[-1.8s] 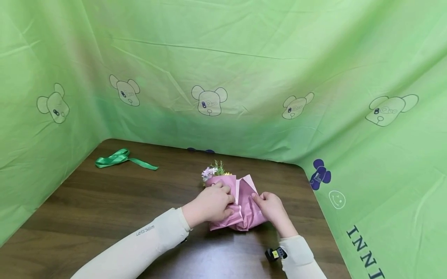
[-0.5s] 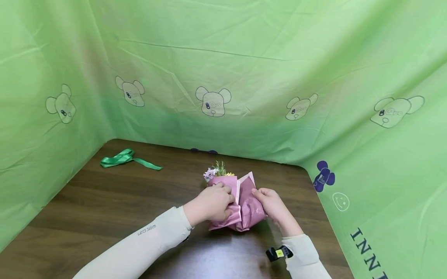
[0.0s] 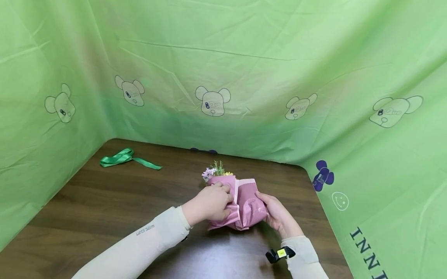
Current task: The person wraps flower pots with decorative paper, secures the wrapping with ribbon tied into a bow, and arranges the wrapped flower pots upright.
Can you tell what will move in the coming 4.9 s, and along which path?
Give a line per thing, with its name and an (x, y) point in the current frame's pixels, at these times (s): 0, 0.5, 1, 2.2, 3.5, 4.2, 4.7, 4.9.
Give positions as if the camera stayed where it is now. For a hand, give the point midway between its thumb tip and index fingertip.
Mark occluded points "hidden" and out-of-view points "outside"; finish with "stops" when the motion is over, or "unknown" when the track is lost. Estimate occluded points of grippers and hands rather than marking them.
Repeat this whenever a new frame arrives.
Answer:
flower pot wrapped in pink paper: (236, 201) (234, 201) (233, 201) (226, 202) (220, 203) stops
left hand: (233, 209) (236, 210) (236, 205) (230, 205) (221, 196) (220, 203) (223, 205) (222, 207)
right hand: (257, 195) (255, 197) (252, 193) (236, 194) (229, 197) (228, 193) (228, 197) (230, 202)

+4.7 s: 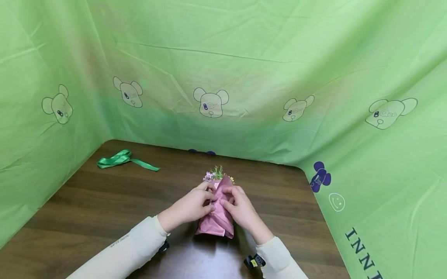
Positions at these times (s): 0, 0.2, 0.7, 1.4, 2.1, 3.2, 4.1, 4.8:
right hand: (226, 198) (228, 203) (227, 211) (226, 226) (232, 231) (230, 235) (232, 208) (220, 204)

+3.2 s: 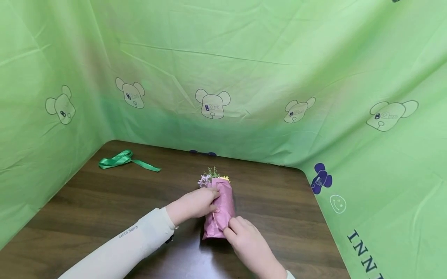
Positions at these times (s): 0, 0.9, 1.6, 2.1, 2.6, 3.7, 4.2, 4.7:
green satin ribbon: (123, 159) (123, 159) (123, 159) (123, 159) (123, 159) (120, 161) (125, 159) (138, 164)
left hand: (223, 205) (222, 208) (218, 208) (216, 209) (204, 195) (155, 167) (176, 154) (202, 154)
right hand: (232, 236) (233, 209) (222, 205) (220, 207) stops

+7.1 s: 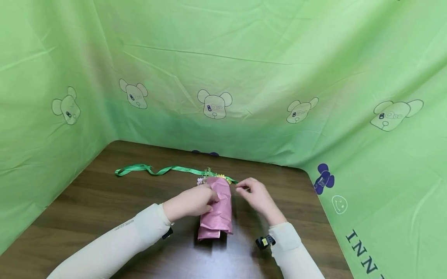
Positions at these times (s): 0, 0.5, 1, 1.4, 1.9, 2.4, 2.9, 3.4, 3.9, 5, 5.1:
green satin ribbon: (182, 169) (187, 170) (196, 176) (231, 188) (231, 189) (231, 191) stops
right hand: (240, 191) (258, 196) (283, 196) (297, 208) (300, 218) (281, 208) (239, 198) (228, 202) (228, 203) (231, 206) (231, 209)

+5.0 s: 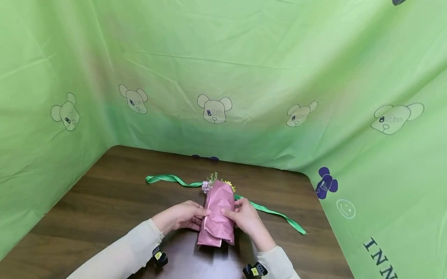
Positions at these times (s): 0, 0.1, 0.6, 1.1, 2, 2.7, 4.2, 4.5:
flower pot wrapped in pink paper: (218, 211) (218, 211) (221, 207) (223, 184) (221, 182) (219, 188) stops
green satin ribbon: (236, 197) (236, 197) (236, 197) (236, 197) (236, 197) (236, 197) (198, 191) (197, 190)
left hand: (214, 217) (214, 216) (218, 210) (221, 186) (220, 184) (217, 191) (164, 179) (172, 184)
right hand: (232, 211) (232, 214) (236, 211) (233, 189) (230, 186) (230, 187) (221, 189) (222, 190)

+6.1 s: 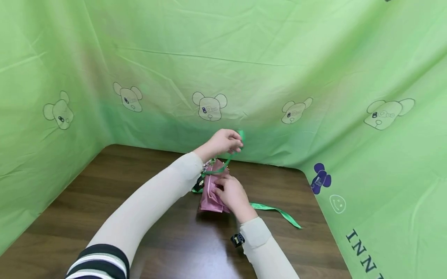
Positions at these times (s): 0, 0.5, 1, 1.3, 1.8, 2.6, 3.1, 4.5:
green satin ribbon: (198, 188) (198, 189) (220, 173) (221, 173) (224, 175) (238, 179) (241, 203) (233, 186)
left hand: (245, 144) (228, 165) (224, 187) (223, 191) stops
right hand: (217, 186) (218, 187) (225, 187) (232, 178) (238, 180) (272, 190) (282, 211) (236, 148)

